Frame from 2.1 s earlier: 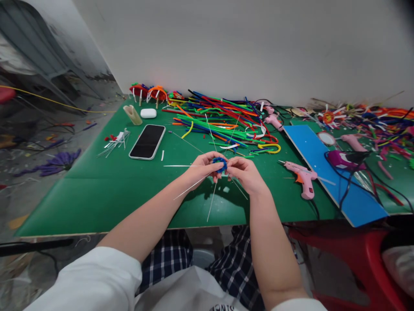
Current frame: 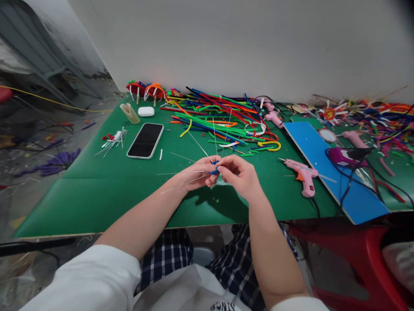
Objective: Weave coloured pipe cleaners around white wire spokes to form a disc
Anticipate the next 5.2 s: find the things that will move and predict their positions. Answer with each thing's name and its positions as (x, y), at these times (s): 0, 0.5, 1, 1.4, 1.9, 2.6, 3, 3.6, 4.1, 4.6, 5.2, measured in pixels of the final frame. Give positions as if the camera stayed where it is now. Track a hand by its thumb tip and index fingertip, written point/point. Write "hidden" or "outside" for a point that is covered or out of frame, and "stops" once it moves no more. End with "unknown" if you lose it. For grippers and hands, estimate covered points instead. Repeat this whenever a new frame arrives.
blue and green woven disc with white wire spokes: (215, 168) (216, 160) (213, 156) (213, 156) (213, 156) (221, 158) (222, 164) (220, 165) (221, 168) (221, 166) (222, 165)
left hand: (219, 166)/(220, 166) (220, 159)/(219, 156) (219, 155)/(216, 151) (219, 155)/(220, 154) (219, 155)/(220, 154) (226, 166)/(225, 150) (222, 161)/(226, 161) (223, 163)/(223, 162) (225, 161)/(224, 164) (224, 160)/(223, 160) (225, 161)/(220, 159)
right hand: (220, 169)/(218, 167) (222, 165)/(220, 156) (223, 160)/(219, 154) (224, 158)/(220, 158) (224, 158)/(221, 159) (230, 156)/(228, 155) (230, 160)/(228, 160) (227, 162)/(226, 161) (227, 163)/(224, 160) (225, 160)/(224, 160) (226, 157)/(223, 157)

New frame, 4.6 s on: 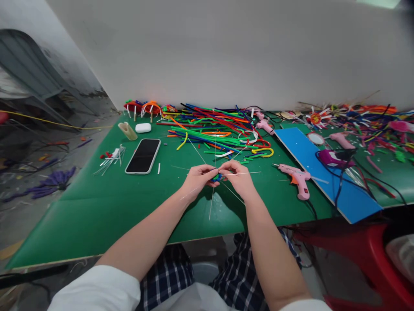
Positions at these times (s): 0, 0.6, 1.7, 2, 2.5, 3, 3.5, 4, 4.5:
blue and green woven disc with white wire spokes: (217, 177) (218, 175) (220, 175) (219, 176) (218, 175) (214, 173) (205, 169) stops
left hand: (219, 170)/(219, 171) (221, 172)/(216, 170) (219, 177)/(219, 169) (219, 178)/(217, 171) (218, 169)/(217, 168) (217, 169)/(215, 170) (208, 164)/(207, 165) stops
right hand: (221, 171)/(220, 171) (221, 168)/(219, 168) (223, 165)/(222, 166) (222, 165)/(221, 167) (223, 167)/(218, 168) (221, 166)/(217, 166) (235, 151)/(232, 151) (227, 151)/(228, 150) (231, 142)/(231, 142)

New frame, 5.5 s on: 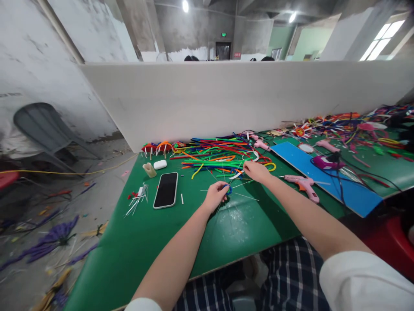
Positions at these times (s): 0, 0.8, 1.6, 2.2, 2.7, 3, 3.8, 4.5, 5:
long green pipe cleaner: (221, 164) (267, 162) (258, 177) (255, 180) (260, 185) (260, 188) (265, 189) (266, 190) (268, 191)
right hand: (245, 169)/(244, 169) (244, 176)/(242, 172) (236, 181)/(233, 179) (238, 181)/(234, 178) (232, 186)/(227, 185) (230, 188)/(229, 188) (234, 187)/(233, 189) (232, 192)/(231, 194) (234, 188)/(232, 188)

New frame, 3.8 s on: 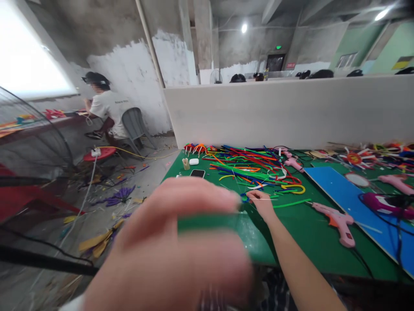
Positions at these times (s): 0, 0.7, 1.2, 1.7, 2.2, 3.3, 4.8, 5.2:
blue and green woven disc with white wire spokes: (245, 198) (243, 203) (245, 200) (244, 198) (244, 200) (243, 200) (241, 206) (241, 205)

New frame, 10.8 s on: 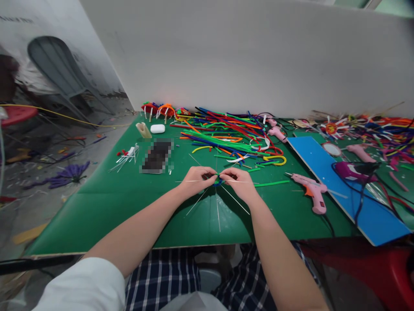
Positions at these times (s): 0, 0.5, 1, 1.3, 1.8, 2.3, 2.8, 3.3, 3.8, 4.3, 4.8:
blue and green woven disc with white wire spokes: (219, 181) (219, 180) (218, 178) (212, 172) (213, 174) (215, 175) (217, 180) stops
long green pipe cleaner: (256, 185) (257, 185) (257, 185) (254, 178) (246, 161) (278, 180) (274, 149) (250, 232) (250, 236) (216, 237) (132, 218)
left hand: (216, 177)/(217, 178) (219, 177)/(219, 177) (220, 174)/(219, 173) (215, 168)/(212, 169) (215, 168)/(212, 171) (217, 170)/(214, 173) (220, 175)/(216, 176) (221, 175)/(217, 177) stops
right hand: (222, 176)/(219, 176) (223, 175)/(221, 176) (223, 173)/(221, 174) (232, 168)/(229, 165) (228, 169)/(223, 166) (223, 173)/(221, 171) (224, 175)/(223, 176) stops

